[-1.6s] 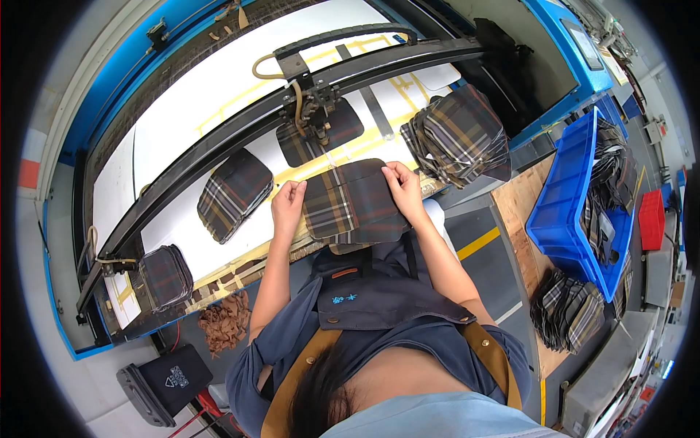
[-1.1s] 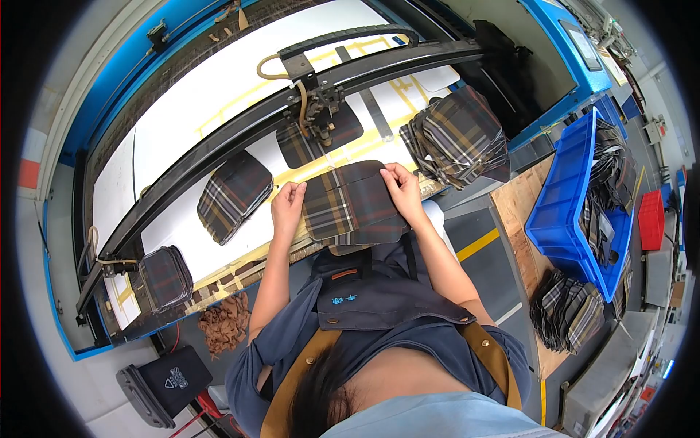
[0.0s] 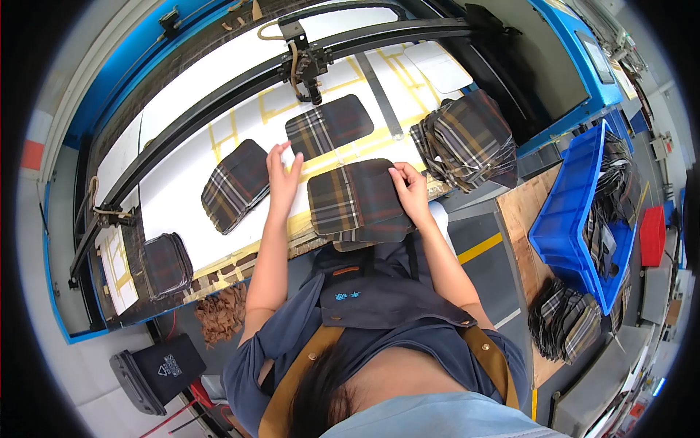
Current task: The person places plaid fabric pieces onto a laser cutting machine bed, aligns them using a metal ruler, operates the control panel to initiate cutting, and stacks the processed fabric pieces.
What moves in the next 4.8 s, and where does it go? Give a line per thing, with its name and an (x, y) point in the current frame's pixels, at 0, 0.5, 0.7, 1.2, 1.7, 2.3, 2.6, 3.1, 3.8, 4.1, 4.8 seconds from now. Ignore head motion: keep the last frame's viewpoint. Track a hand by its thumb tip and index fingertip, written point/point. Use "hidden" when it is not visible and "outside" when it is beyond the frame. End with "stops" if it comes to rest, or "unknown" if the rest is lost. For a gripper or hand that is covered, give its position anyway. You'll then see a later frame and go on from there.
dark plaid fabric piece: (329, 126) (329, 125) (294, 134) (240, 182) stops
dark plaid fabric piece: (359, 200) (358, 201) (355, 203) (353, 202) (328, 136) (322, 129) stops
metal ruler: (378, 94) (378, 94) (378, 94) (378, 94) (378, 94) (378, 94) (378, 94) (330, 92) (325, 114) (308, 126) (317, 126)
left hand: (299, 155)/(288, 147) (298, 137)/(298, 123) (262, 152)/(262, 135) (213, 214)/(207, 203) (301, 161)/(281, 139) (297, 147)/(294, 137) (298, 146)/(295, 136) (319, 152)/(320, 142) (326, 154)/(328, 149) (325, 153)/(327, 149) (341, 158)/(341, 145)
right hand: (390, 170)/(389, 170) (390, 170)/(390, 170) (390, 170)/(389, 170) (388, 179)/(389, 170) (368, 120)/(372, 113) (362, 113)/(359, 107) (364, 112)/(360, 107) (377, 118)/(384, 111) (360, 125)/(361, 117) (344, 140)/(346, 129) (366, 121)/(374, 119)

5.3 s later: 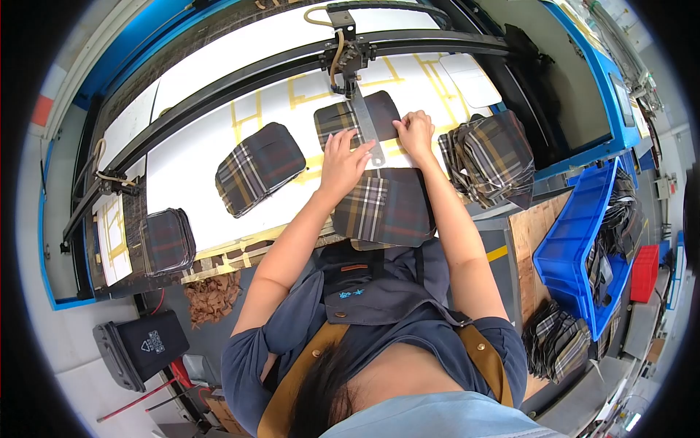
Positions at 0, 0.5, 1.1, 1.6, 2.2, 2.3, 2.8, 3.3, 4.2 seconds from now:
metal ruler: (366, 120) (367, 120) (366, 121) (367, 122) (367, 122) (367, 122) (367, 122) (365, 120) (409, 96)
left hand: (367, 155)/(373, 142) (368, 155)/(372, 142) (368, 155)/(371, 143) (358, 153)/(367, 141) (347, 158)/(362, 142) (348, 158)/(362, 141) (348, 160)/(361, 144) (349, 159)/(361, 143) (357, 155)/(363, 136)
right hand: (394, 124)/(404, 126) (388, 107)/(397, 108) (395, 122)/(404, 124) (395, 125)/(404, 127) (395, 125)/(405, 128) (395, 125)/(405, 128) (397, 126)/(406, 129) (374, 143)/(382, 138) (420, 121)/(426, 124)

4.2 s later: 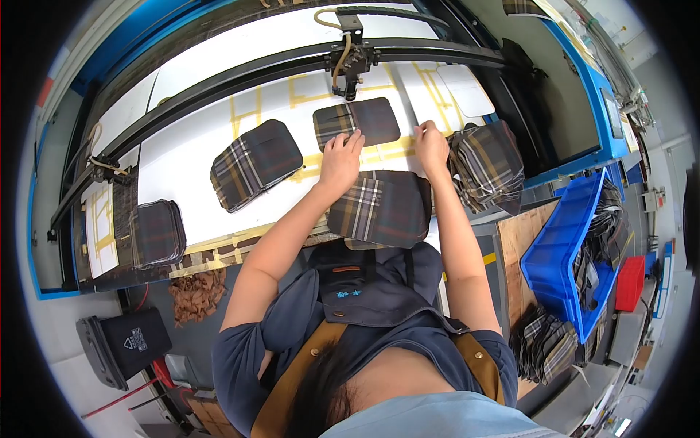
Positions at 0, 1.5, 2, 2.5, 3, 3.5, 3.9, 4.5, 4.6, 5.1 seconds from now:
metal ruler: (407, 102) (431, 122) stops
left hand: (354, 156)/(361, 138) (357, 163)/(359, 145) (360, 206)/(366, 193) (362, 207)/(369, 195) (365, 194)/(371, 181) (371, 195)/(377, 185) stops
right hand: (416, 127)/(422, 129) (619, 138)/(620, 121) (568, 177)/(575, 167) (413, 203)/(422, 188) (411, 199)/(414, 196) stops

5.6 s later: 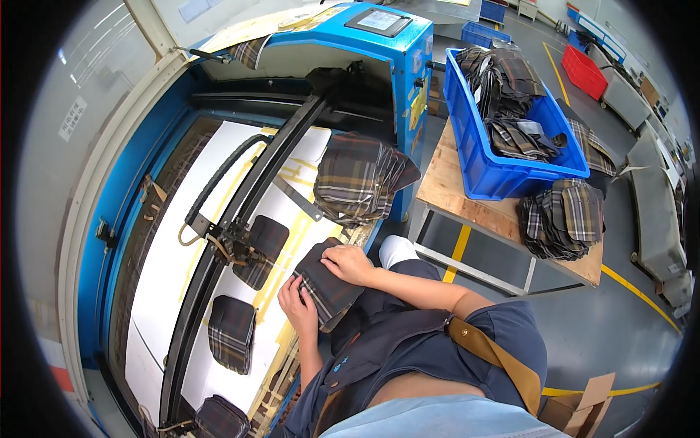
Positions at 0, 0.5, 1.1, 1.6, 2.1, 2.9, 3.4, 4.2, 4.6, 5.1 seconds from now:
dark plaid fabric piece: (260, 253) (260, 253) (260, 253) (260, 253) (260, 253) (260, 253) (261, 250) (219, 313) (232, 332) (232, 332)
dark plaid fabric piece: (328, 283) (326, 281) (324, 285) (322, 288) (317, 295) (312, 288) (310, 288) (312, 290) (313, 291) (269, 267)
left hand: (303, 290)/(299, 280) (303, 289)/(300, 279) (302, 290)/(297, 280) (300, 291)/(298, 282) (286, 298)/(265, 288) (265, 292)/(248, 286) (247, 272)/(241, 268) (211, 334)/(206, 325) (230, 363)/(223, 357) (267, 299)/(243, 292)
right hand: (324, 263)/(328, 259) (324, 262)/(327, 258) (329, 275)/(332, 268) (330, 282)/(325, 271) (327, 288)/(320, 283) (318, 268)/(314, 262) (317, 266)/(311, 259) (317, 266)/(312, 259) (319, 267)/(315, 260) (276, 241)/(274, 236)

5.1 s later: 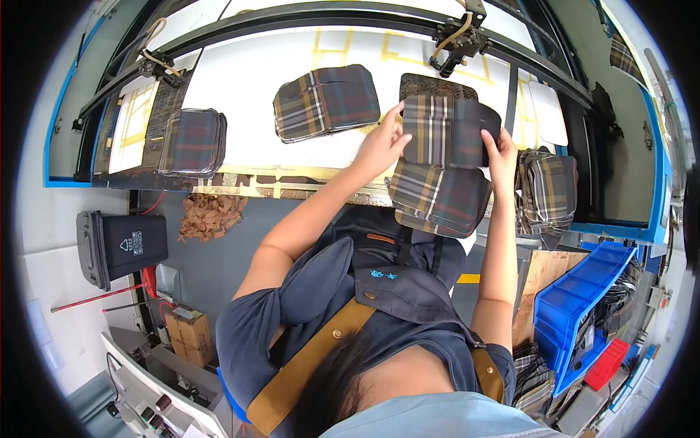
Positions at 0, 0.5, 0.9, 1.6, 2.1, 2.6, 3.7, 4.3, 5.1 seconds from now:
dark plaid fabric piece: (450, 131) (443, 102) stops
metal ruler: (512, 103) (512, 103) (512, 103) (513, 104) (517, 103) (458, 107) stops
left hand: (408, 138)/(400, 104) (408, 96)/(410, 87) (405, 101)/(407, 89) (436, 125)/(443, 118) (434, 125)/(441, 118) (434, 124)/(437, 116) (444, 134)/(449, 122) (443, 135)/(449, 123) (434, 143)/(435, 114)
right hand: (481, 133)/(482, 126) (474, 121)/(484, 100) (476, 119)/(476, 109) (502, 136)/(509, 132) (513, 131)/(518, 131) (465, 117)/(464, 112) (474, 118)/(482, 120) (472, 118)/(479, 123) (472, 127)/(481, 135)

